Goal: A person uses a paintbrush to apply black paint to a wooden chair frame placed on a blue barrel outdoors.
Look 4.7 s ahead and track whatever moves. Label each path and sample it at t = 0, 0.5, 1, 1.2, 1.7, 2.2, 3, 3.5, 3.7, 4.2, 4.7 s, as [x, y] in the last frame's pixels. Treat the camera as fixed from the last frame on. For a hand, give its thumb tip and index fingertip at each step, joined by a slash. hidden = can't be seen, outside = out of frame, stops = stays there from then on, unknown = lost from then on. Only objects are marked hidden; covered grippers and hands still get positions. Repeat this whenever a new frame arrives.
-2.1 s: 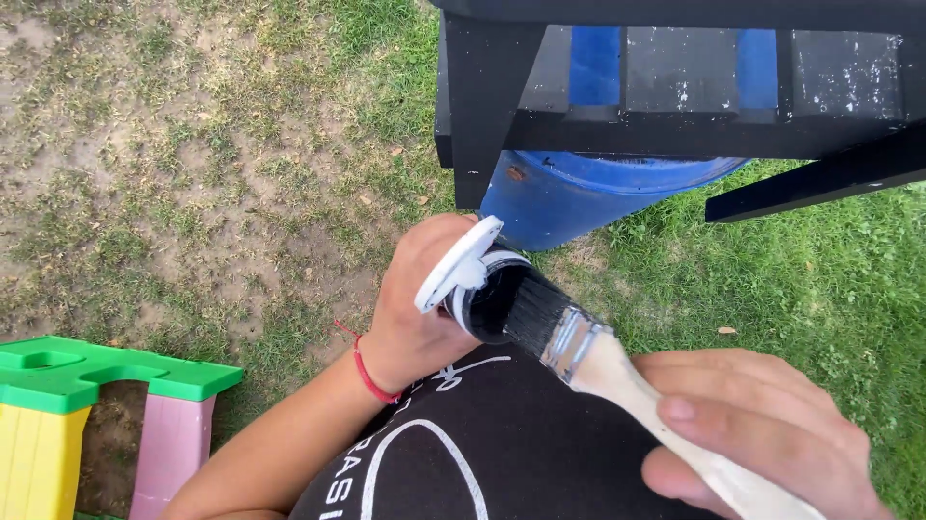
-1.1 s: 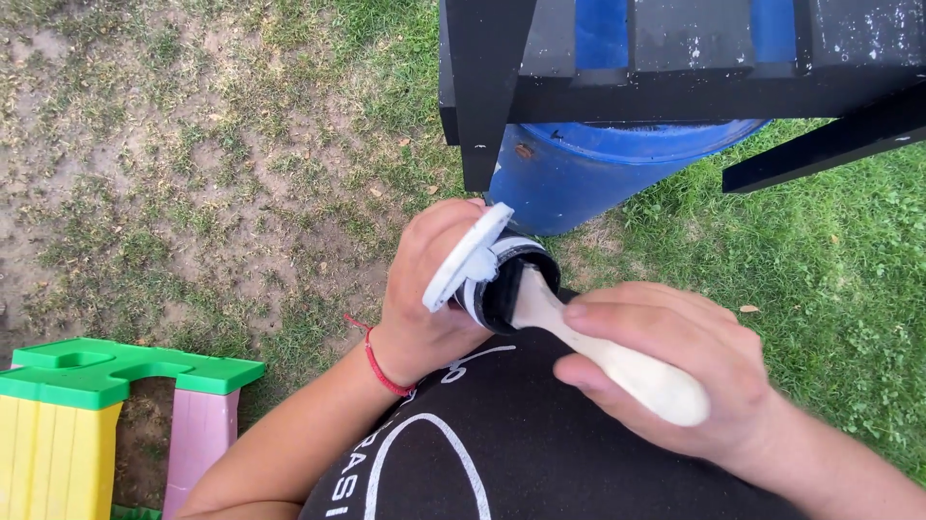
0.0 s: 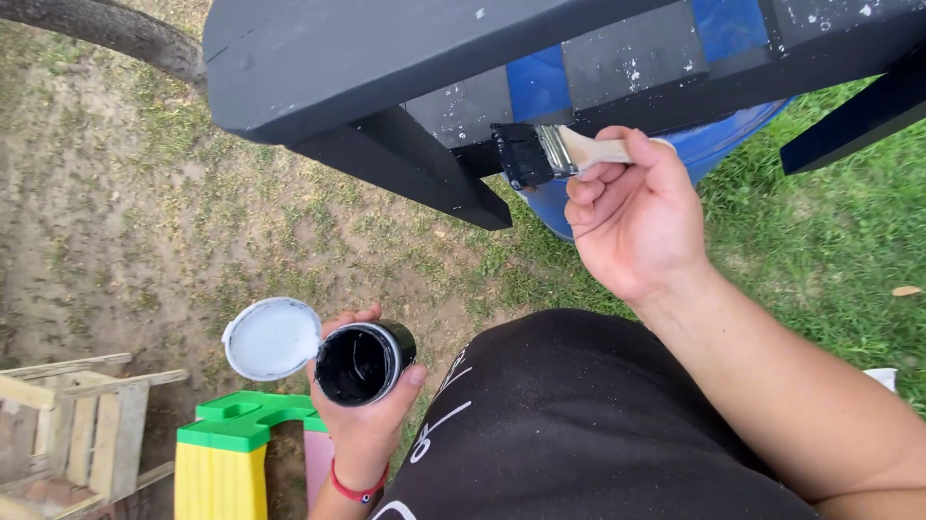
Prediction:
wooden-handled paintbrush: [579, 150] [647, 152] [702, 219] [696, 215] [623, 200] [658, 216] [803, 203] [789, 204] [770, 204] [687, 208] [681, 212]
black paint jar with white flip lid: [363, 360] [396, 361] [448, 369] [441, 388] [634, 350] [712, 329] [814, 327] [806, 335] [780, 334] [703, 337] [577, 395]
left hand: [419, 370]/[348, 328] [450, 374]/[378, 323] [497, 390]/[428, 329] [495, 412]/[411, 349] [634, 374]/[619, 304] [718, 380]/[673, 265] [475, 274]/[460, 183] [458, 316]/[503, 236] [520, 341]/[519, 279] [658, 372]/[673, 263] [581, 384]/[563, 339]
right hand: [627, 136]/[605, 140] [690, 134]/[674, 138] [747, 215]/[732, 206] [740, 208]/[723, 201] [665, 207]/[648, 205] [728, 227]/[686, 233] [874, 232]/[809, 238] [860, 229]/[823, 241] [839, 226]/[791, 239] [744, 248]/[725, 239] [726, 223]/[709, 231]

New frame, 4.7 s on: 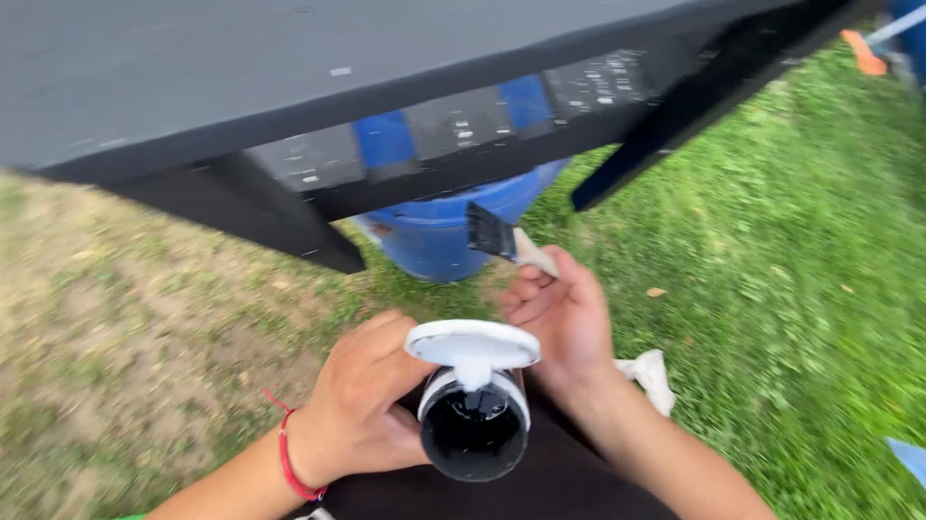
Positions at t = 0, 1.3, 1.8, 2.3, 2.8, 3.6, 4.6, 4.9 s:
wooden-handled paintbrush: [522, 247] [340, 176] [376, 145] [380, 199] [370, 205] [373, 209] [368, 253] [349, 245]
black paint jar with white flip lid: [475, 419] outside outside outside outside outside stops
left hand: [477, 408]/[455, 370] outside/[179, 506] outside/[174, 488] outside/[175, 478] outside outside/[200, 488] outside/[204, 490] outside/[207, 485]
right hand: [555, 253]/[544, 261] [366, 161]/[360, 163] [401, 130]/[406, 136] [396, 192]/[388, 190] [386, 227]/[372, 204] [385, 215]/[370, 197] [382, 262]/[362, 255] [363, 260]/[346, 249]

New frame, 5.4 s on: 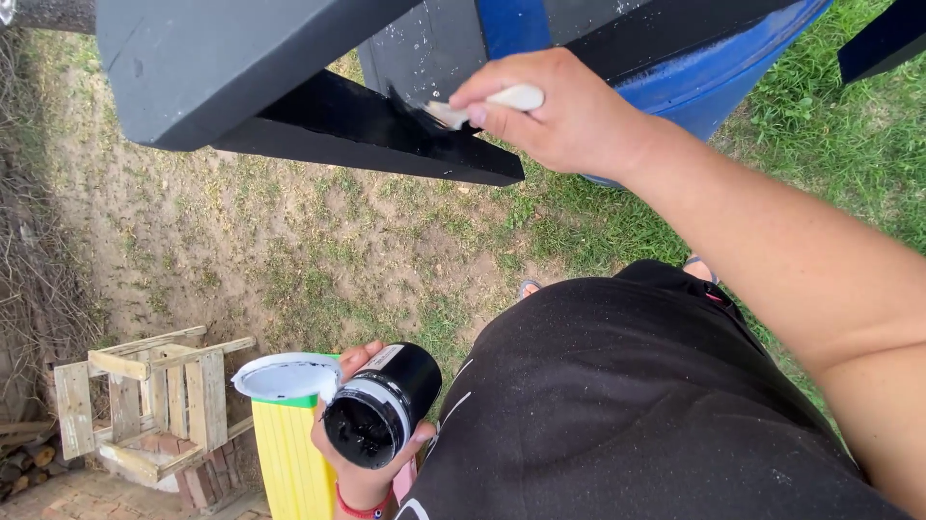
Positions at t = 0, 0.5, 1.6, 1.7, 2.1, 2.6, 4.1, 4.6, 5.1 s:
wooden-handled paintbrush: [463, 111] [483, 143] [502, 144] [518, 156] [512, 149] [517, 150] [519, 151] [512, 182] [528, 143]
left hand: [425, 433]/[360, 357] [426, 436]/[363, 359] [425, 439]/[363, 367] [427, 444]/[363, 371] [434, 436]/[377, 361] stops
right hand: [472, 113]/[453, 108] [495, 155]/[476, 143] [513, 149]/[500, 137] [524, 156]/[512, 149] [520, 142]/[510, 141] [539, 164]/[521, 146] [537, 137]/[524, 141] [519, 198]/[506, 182] [549, 146]/[532, 137]

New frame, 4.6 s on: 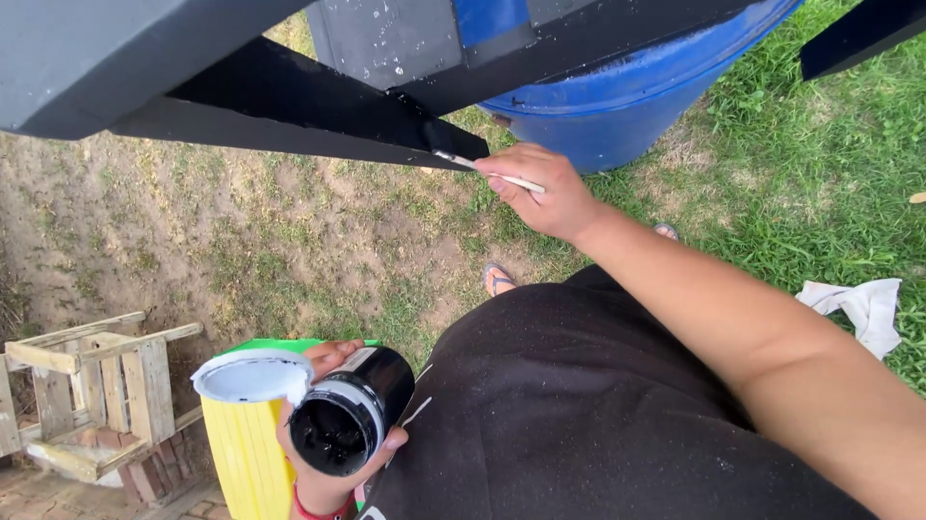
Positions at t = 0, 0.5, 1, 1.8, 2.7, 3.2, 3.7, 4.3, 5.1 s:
wooden-handled paintbrush: [480, 168] [499, 127] [500, 154] [516, 164] [521, 432] [427, 418] [567, 278] [510, 159] [512, 158]
black paint jar with white flip lid: [349, 412] [346, 407] [346, 403] [349, 383] [374, 333] [376, 342] [396, 275] [369, 311] [374, 316]
left hand: [397, 438]/[339, 361] [393, 436]/[334, 361] [395, 433]/[332, 356] [396, 412]/[341, 335] [358, 298]/[315, 285] [372, 318]/[336, 302] [439, 284]/[367, 231] [419, 318]/[365, 271] [418, 323]/[373, 281]
right hand: [488, 185]/[474, 168] [521, 131]/[503, 119] [506, 159]/[494, 148] [522, 166]/[514, 157] [539, 487]/[538, 459] [417, 447]/[417, 413] [636, 283]/[605, 267] [538, 160]/[529, 158] [526, 154]/[517, 151]

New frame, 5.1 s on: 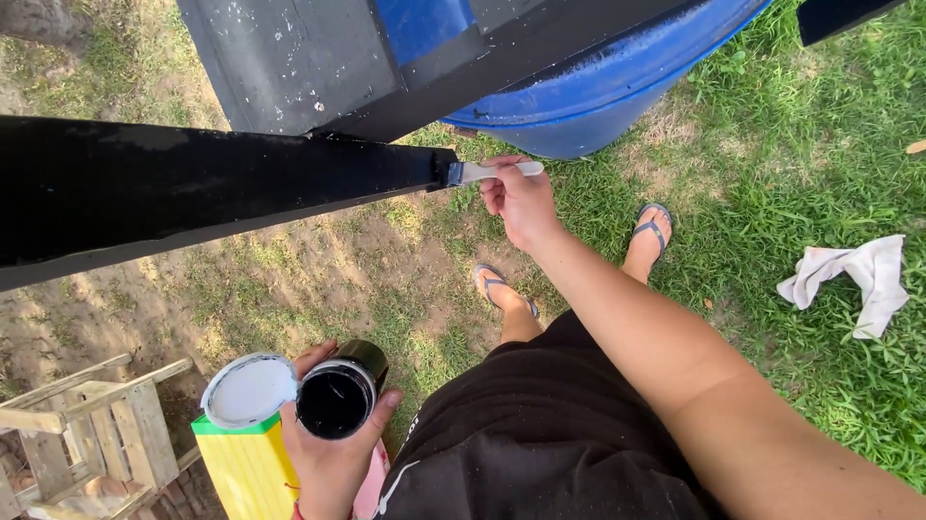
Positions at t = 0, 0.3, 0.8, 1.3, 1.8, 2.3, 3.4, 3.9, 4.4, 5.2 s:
wooden-handled paintbrush: [482, 172] [496, 172] [485, 159] [483, 153] [466, 165] [474, 167] [477, 162] [453, 171] [437, 165] [468, 187]
black paint jar with white flip lid: [342, 391] [333, 402] [328, 409] [319, 412] [327, 403] [326, 408] [329, 407] [326, 410] [327, 416] [318, 429]
left hand: [394, 392]/[336, 348] [387, 403]/[325, 360] [381, 409]/[319, 366] [373, 411]/[312, 372] [378, 404]/[322, 362] [379, 407]/[323, 368] [377, 410]/[319, 371] [378, 415]/[320, 375] [379, 421]/[320, 378] [373, 428]/[313, 390]
right hand: [497, 166]/[486, 164] [504, 171]/[496, 166] [503, 150]/[488, 151] [507, 143]/[490, 146] [477, 163]/[459, 159] [478, 167]/[466, 161] [492, 150]/[481, 154] [462, 165]/[449, 162] [445, 175]/[436, 156] [479, 190]/[470, 179]

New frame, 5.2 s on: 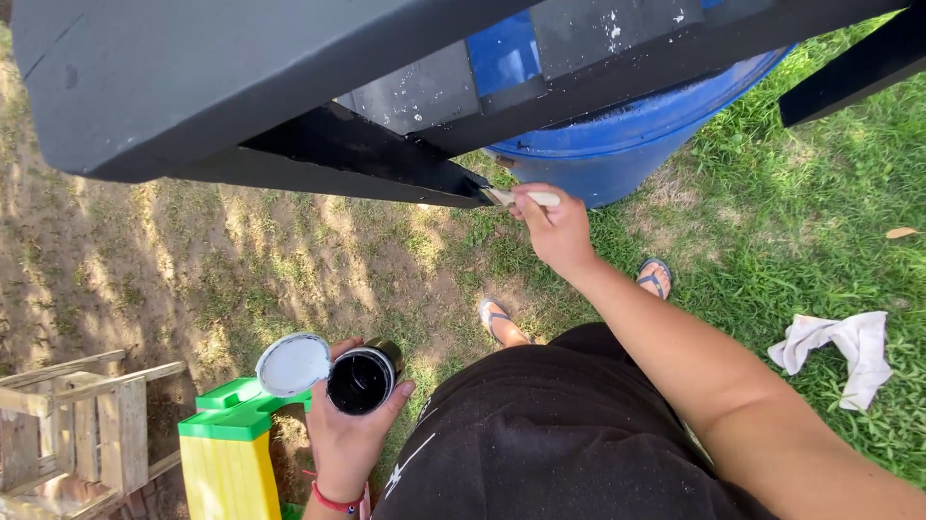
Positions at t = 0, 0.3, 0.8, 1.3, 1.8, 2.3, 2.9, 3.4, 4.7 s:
wooden-handled paintbrush: [509, 198] [508, 196] [467, 186] [462, 196] [456, 184] [476, 182] [477, 189] [481, 174] [449, 188]
black paint jar with white flip lid: [363, 377] [371, 373] [354, 367] [345, 351] [303, 339] [273, 332] [265, 340] stops
left hand: [410, 383]/[362, 345] [414, 382]/[368, 340] [398, 379]/[356, 335] [392, 368]/[335, 319] [345, 359]/[296, 309] [319, 353]/[269, 302] [313, 360]/[261, 305] [319, 365]/[260, 311] [309, 362]/[263, 308]
right hand: [519, 201]/[512, 192] [522, 214]/[513, 193] [481, 204]/[471, 193] [473, 218]/[453, 215] [450, 198]/[448, 202] [470, 197]/[476, 204] [475, 211]/[471, 212] [481, 192]/[478, 191] [459, 208]/[452, 211]

